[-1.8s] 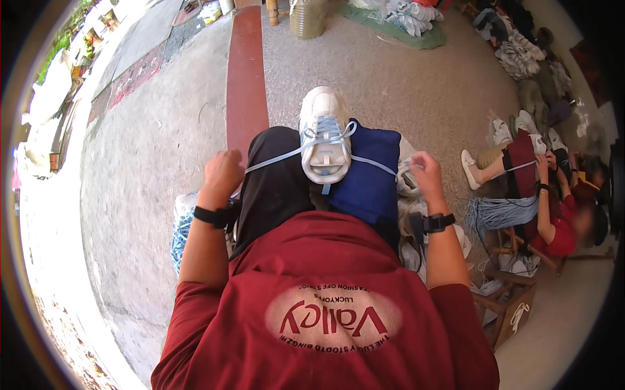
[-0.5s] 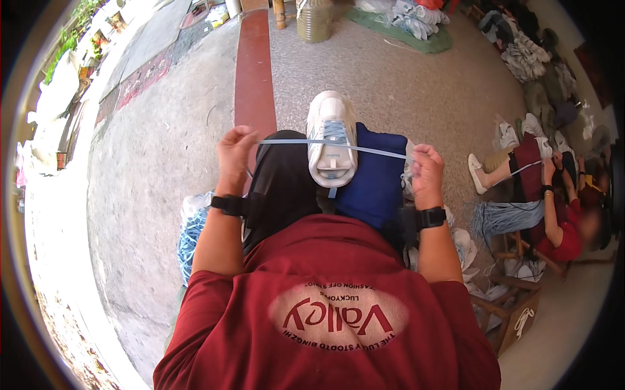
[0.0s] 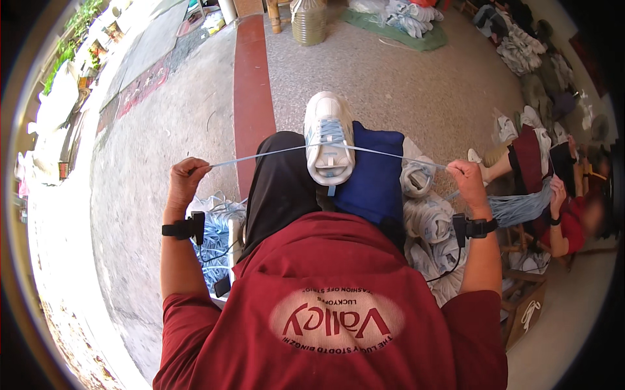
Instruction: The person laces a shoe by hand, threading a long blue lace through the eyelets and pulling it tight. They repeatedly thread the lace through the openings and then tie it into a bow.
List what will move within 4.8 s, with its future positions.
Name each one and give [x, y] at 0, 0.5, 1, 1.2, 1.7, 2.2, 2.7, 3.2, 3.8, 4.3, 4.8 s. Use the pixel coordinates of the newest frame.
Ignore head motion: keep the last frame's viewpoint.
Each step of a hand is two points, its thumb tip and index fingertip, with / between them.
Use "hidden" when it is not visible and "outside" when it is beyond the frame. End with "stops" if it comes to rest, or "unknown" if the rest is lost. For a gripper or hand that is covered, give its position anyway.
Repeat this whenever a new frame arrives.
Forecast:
left hand: [207, 169]/[207, 169] [185, 212]/[185, 212] [290, 174]/[289, 175] [309, 139]/[305, 143] [306, 145]/[302, 148] [308, 145]/[304, 149] [312, 142]/[310, 148] [316, 145]/[312, 146] [313, 148]/[314, 146] [339, 147]/[336, 146] [340, 149]/[337, 148]
right hand: [448, 170]/[450, 172] [478, 199]/[479, 199] [373, 170]/[381, 171] [350, 141]/[356, 146] [349, 141]/[353, 145] [346, 139]/[350, 144] [349, 146]/[351, 146] [327, 151]/[327, 151] [321, 147]/[324, 149] [396, 146]/[393, 154] [381, 152]/[381, 163]

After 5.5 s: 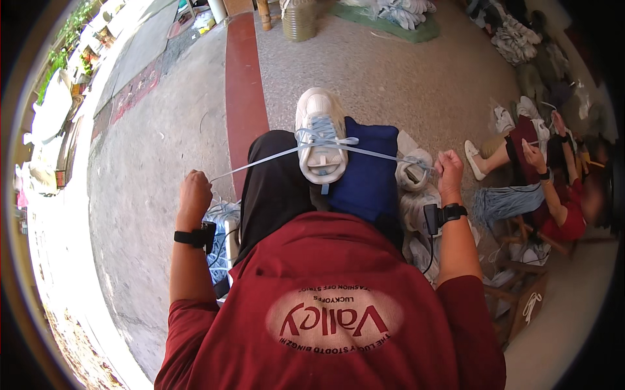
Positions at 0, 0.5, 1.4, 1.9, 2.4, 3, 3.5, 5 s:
left hand: [208, 184]/[205, 186] [222, 199]/[218, 197] [297, 177]/[294, 181] [324, 166]/[323, 169] [327, 165]/[327, 167] [331, 150]/[325, 151] [237, 133]/[238, 138] [305, 153]/[307, 147]
right hand: [442, 152]/[443, 160] [431, 175]/[432, 171] [347, 140]/[354, 140] [340, 141]/[346, 147] [336, 141]/[340, 144] [340, 147]/[342, 150] [318, 152]/[319, 151] [318, 149]/[321, 150]

